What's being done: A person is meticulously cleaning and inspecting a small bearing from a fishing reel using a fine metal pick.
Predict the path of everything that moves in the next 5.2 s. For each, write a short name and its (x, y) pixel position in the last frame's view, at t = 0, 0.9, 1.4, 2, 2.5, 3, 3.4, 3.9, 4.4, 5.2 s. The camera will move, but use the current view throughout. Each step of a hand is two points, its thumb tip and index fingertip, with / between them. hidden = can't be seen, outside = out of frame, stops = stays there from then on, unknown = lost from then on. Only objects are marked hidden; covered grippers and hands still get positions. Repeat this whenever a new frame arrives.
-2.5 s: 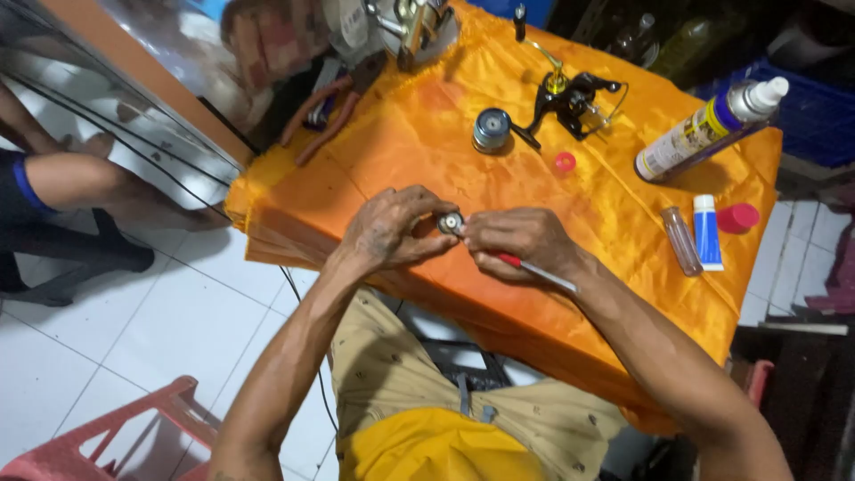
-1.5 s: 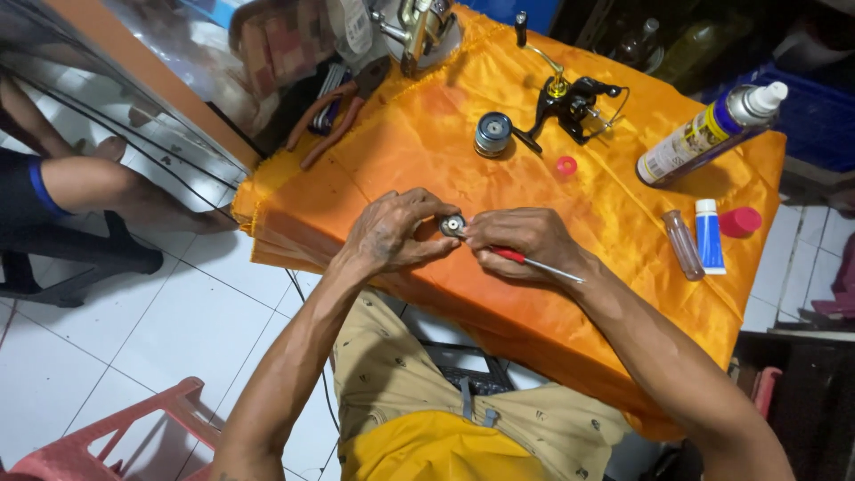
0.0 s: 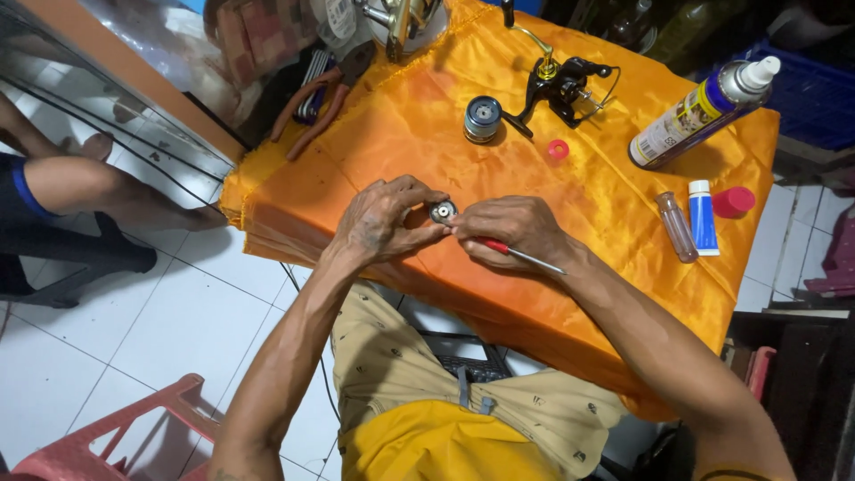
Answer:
metal pick with red grip: (510, 251) (512, 251) (515, 243) (514, 235) (510, 236) (517, 228) (509, 230) (521, 221) (520, 231) (521, 237)
right hand: (459, 239)/(463, 242) (460, 242)/(466, 245) (464, 236)/(468, 241) (461, 233)/(467, 229) (454, 230)/(460, 229) (462, 226)/(465, 226) (453, 226)/(456, 224) (467, 218)/(471, 222) (463, 224)/(465, 224) (464, 225)/(468, 226)

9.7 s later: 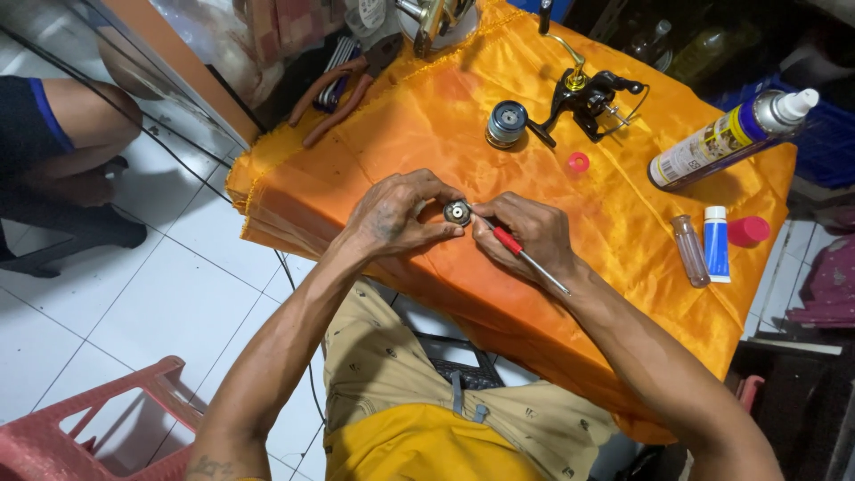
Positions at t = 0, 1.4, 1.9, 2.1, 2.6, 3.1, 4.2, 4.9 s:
metal pick with red grip: (520, 251) (530, 238) (542, 226) (545, 234) (542, 246) (542, 235) (540, 242) (536, 246)

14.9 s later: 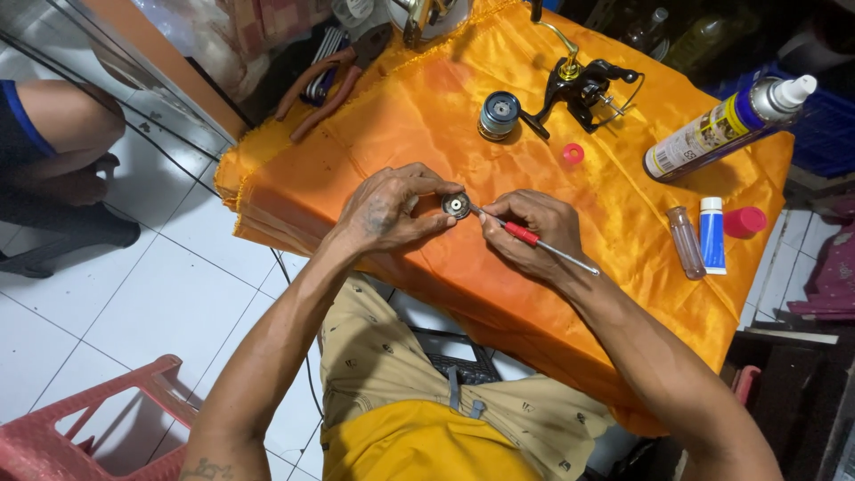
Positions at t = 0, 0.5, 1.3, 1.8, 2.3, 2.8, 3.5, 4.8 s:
metal pick with red grip: (534, 239) (524, 250) (523, 250) (521, 249) (521, 254) (522, 250) stops

